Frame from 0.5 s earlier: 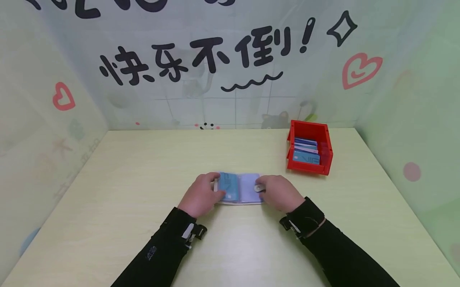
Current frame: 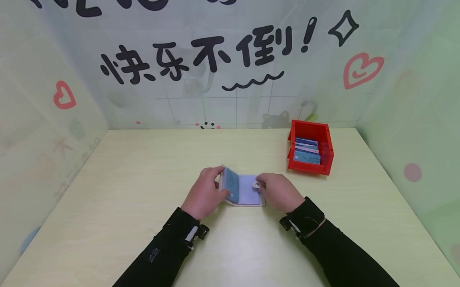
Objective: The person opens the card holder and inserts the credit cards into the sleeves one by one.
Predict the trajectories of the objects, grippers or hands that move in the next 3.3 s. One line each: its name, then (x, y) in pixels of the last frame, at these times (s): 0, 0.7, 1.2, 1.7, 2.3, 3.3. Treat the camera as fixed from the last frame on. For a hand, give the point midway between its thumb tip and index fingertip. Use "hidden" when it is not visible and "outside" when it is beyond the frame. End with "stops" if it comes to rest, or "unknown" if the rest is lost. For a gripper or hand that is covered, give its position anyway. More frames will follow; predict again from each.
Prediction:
left hand: (224, 178) (231, 179) (233, 181) stops

